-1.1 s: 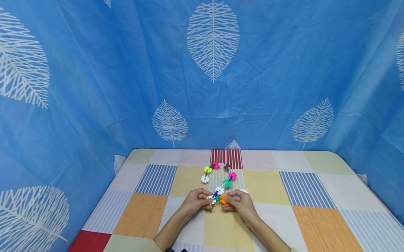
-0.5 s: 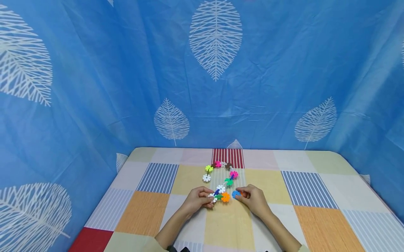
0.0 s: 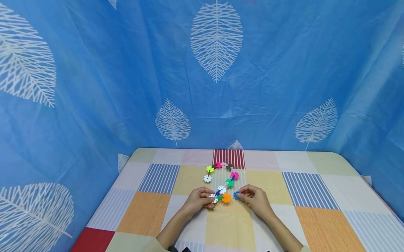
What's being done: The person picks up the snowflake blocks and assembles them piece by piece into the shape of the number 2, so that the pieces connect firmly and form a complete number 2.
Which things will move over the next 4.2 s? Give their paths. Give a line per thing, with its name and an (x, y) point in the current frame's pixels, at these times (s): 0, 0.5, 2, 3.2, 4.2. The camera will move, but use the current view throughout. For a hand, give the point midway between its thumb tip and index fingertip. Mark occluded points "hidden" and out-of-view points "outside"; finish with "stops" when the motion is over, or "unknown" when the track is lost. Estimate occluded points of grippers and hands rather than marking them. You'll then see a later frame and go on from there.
white snowflake block: (246, 190) (246, 190) (246, 190) (247, 191) (239, 195)

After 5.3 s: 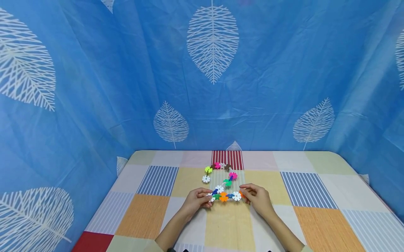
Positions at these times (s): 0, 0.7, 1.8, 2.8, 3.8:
multicolored snowflake block assembly: (227, 183) (227, 183) (227, 183) (228, 184) (241, 182)
blue snowflake block: (230, 196) (231, 196) (230, 195) (231, 200) (245, 199)
white snowflake block: (237, 196) (237, 196) (236, 195) (237, 200) (251, 200)
orange snowflake block: (242, 194) (246, 192) (245, 194) (243, 200) (259, 199)
left hand: (214, 196) (214, 195) (213, 195) (214, 198) (230, 196)
right hand: (242, 190) (246, 193) (247, 197) (246, 203) (260, 202)

